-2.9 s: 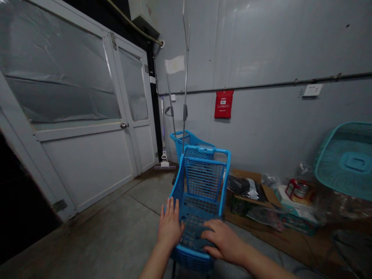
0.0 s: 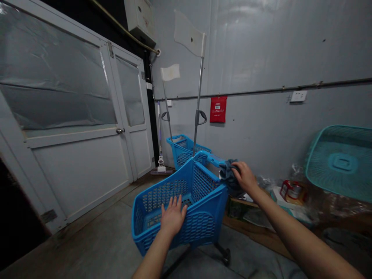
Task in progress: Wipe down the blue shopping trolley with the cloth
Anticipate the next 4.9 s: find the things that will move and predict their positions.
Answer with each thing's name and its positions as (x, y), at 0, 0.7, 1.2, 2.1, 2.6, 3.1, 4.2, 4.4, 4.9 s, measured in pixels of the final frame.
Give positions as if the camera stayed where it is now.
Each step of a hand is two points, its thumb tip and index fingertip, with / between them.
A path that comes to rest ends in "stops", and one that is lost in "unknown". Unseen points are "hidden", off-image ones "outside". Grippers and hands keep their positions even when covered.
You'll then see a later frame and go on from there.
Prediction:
blue shopping trolley: (183, 208) (181, 207) (183, 208) (171, 206) (172, 201) (176, 202) (183, 201) (183, 200) (182, 198)
grey-blue cloth: (230, 175) (201, 201) (231, 175) (209, 174) (196, 184) (207, 175) (227, 179) (237, 173) (195, 188)
left hand: (186, 206)/(181, 196) (184, 209)/(180, 198) (187, 210)/(182, 199) (201, 204)/(195, 183) (187, 202)/(181, 182) (176, 203)/(173, 183) (183, 197)/(175, 179) unknown
right hand: (230, 171)/(227, 167) (201, 206)/(200, 196) (231, 174)/(230, 169) (210, 171)/(208, 167) (197, 186)/(195, 180) (206, 176)/(206, 172) (229, 179)/(228, 173) (241, 176)/(241, 164) (195, 197)/(194, 183)

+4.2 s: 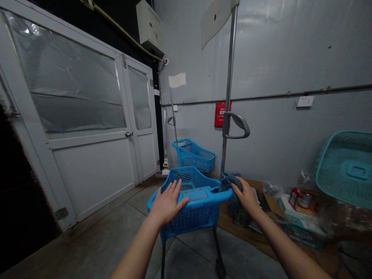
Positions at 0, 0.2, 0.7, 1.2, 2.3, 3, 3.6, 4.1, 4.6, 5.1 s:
blue shopping trolley: (189, 203) (189, 202) (188, 200) (186, 200) (184, 205) (184, 206) stops
grey-blue cloth: (232, 184) (242, 177) (201, 191) (201, 190) (208, 228) (208, 197) (205, 184) (209, 164) (212, 188) (201, 196)
right hand: (234, 184)/(234, 178) (246, 181)/(247, 169) (201, 199)/(200, 186) (207, 196)/(205, 187) (219, 235)/(209, 226) (220, 204)/(212, 202) (212, 196)/(207, 193) (213, 169)/(208, 162) (217, 194)/(210, 187) (202, 195)/(200, 196)

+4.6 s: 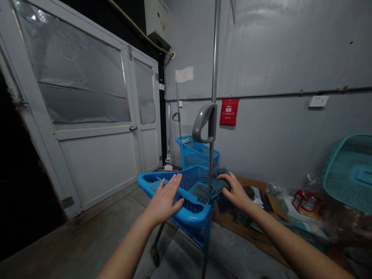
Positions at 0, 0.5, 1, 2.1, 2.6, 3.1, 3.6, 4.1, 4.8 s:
grey-blue cloth: (219, 186) (206, 193) (210, 197) (217, 205) (199, 210) (220, 217) (211, 211) (207, 214) (188, 210)
left hand: (182, 200)/(184, 176) (157, 193)/(155, 172) (202, 225)/(208, 200) (182, 217)/(180, 189) (179, 215)/(177, 189) (178, 214)/(177, 189) (179, 212)/(177, 189) (174, 212)/(174, 188) (174, 217)/(175, 190)
right hand: (223, 192)/(216, 185) (206, 192)/(205, 193) (207, 194)/(208, 196) (219, 204)/(218, 203) (202, 216)/(197, 201) (226, 220)/(215, 207) (204, 207)/(207, 200) (209, 219)/(206, 204) (186, 217)/(184, 202)

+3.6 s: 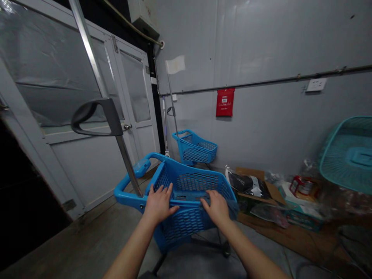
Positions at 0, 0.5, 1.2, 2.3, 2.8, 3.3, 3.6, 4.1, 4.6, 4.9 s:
blue shopping trolley: (185, 201) (183, 201) (185, 202) (185, 199) (186, 199) (190, 206) (192, 215) (194, 208) (193, 201) (192, 204)
grey-blue cloth: (209, 203) (206, 206) (186, 204) (229, 213) (223, 213) (195, 261) (218, 262) (209, 243) (198, 239) (213, 192)
left hand: (178, 207)/(174, 184) (173, 207)/(171, 184) (173, 212)/(172, 185) (195, 202)/(189, 184) (197, 200)/(189, 184) (177, 202)/(172, 187) (177, 216)/(176, 195) (187, 207)/(183, 191) (185, 225)/(183, 208) (185, 229)/(184, 212)
right hand: (203, 200)/(206, 192) (208, 210)/(205, 197) (185, 211)/(182, 197) (232, 212)/(224, 203) (222, 214)/(218, 208) (192, 274)/(189, 256) (226, 278)/(214, 256) (213, 248)/(210, 232) (208, 247)/(198, 237) (212, 188)/(208, 184)

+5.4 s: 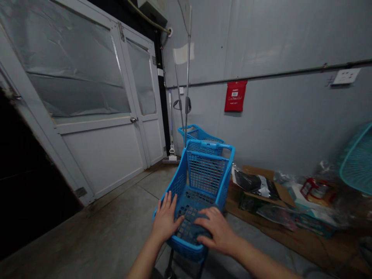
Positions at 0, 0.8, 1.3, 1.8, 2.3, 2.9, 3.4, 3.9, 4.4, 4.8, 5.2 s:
blue shopping trolley: (196, 200) (199, 201) (194, 200) (194, 205) (194, 202) (195, 199) (194, 199) (193, 201) (190, 203) (184, 206) (184, 205)
grey-blue cloth: (201, 226) (229, 176) (203, 199) (255, 179) (208, 198) (247, 170) (199, 200) (248, 171) (244, 171) (242, 199) (230, 168)
left hand: (181, 216)/(176, 196) (175, 216)/(176, 194) (183, 201)/(176, 189) (182, 205)/(177, 189) (186, 205)/(181, 189) (186, 205)/(181, 191) (184, 203)/(182, 190) (179, 205)/(180, 191) (177, 205)/(179, 191) (156, 197)/(157, 184) (206, 204)/(201, 185)
right hand: (198, 237)/(195, 222) (221, 178)/(220, 173) (209, 209)/(203, 195) (259, 181)/(253, 169) (211, 204)/(208, 190) (249, 170)/(245, 162) (204, 207)/(201, 194) (249, 168)/(246, 160) (244, 174)/(242, 164) (247, 210)/(239, 193) (234, 170)/(229, 161)

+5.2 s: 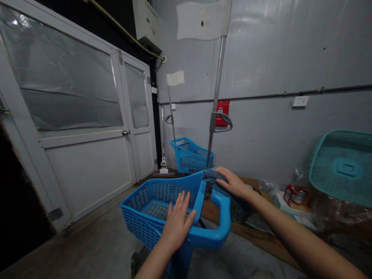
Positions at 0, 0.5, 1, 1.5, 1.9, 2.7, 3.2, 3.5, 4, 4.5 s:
blue shopping trolley: (173, 215) (175, 207) (176, 202) (182, 206) (185, 203) (186, 202) (187, 202) (185, 201) (183, 202) (183, 204)
grey-blue cloth: (215, 177) (196, 208) (207, 177) (209, 192) (223, 188) (216, 191) (221, 192) (214, 193) (196, 247) (192, 227)
left hand: (194, 212)/(190, 194) (189, 210)/(183, 188) (190, 212)/(186, 186) (181, 202)/(175, 182) (181, 198)/(175, 180) (180, 197)/(175, 180) (180, 199)/(177, 181) (172, 195)/(171, 177) (177, 196)/(171, 178) (181, 206)/(172, 182)
right hand: (218, 179)/(214, 171) (203, 214)/(197, 200) (210, 174)/(207, 170) (219, 195)/(213, 185) (205, 198)/(201, 188) (217, 196)/(215, 187) (223, 187)/(218, 180) (213, 200)/(214, 186) (210, 249)/(204, 230) (192, 211)/(191, 195)

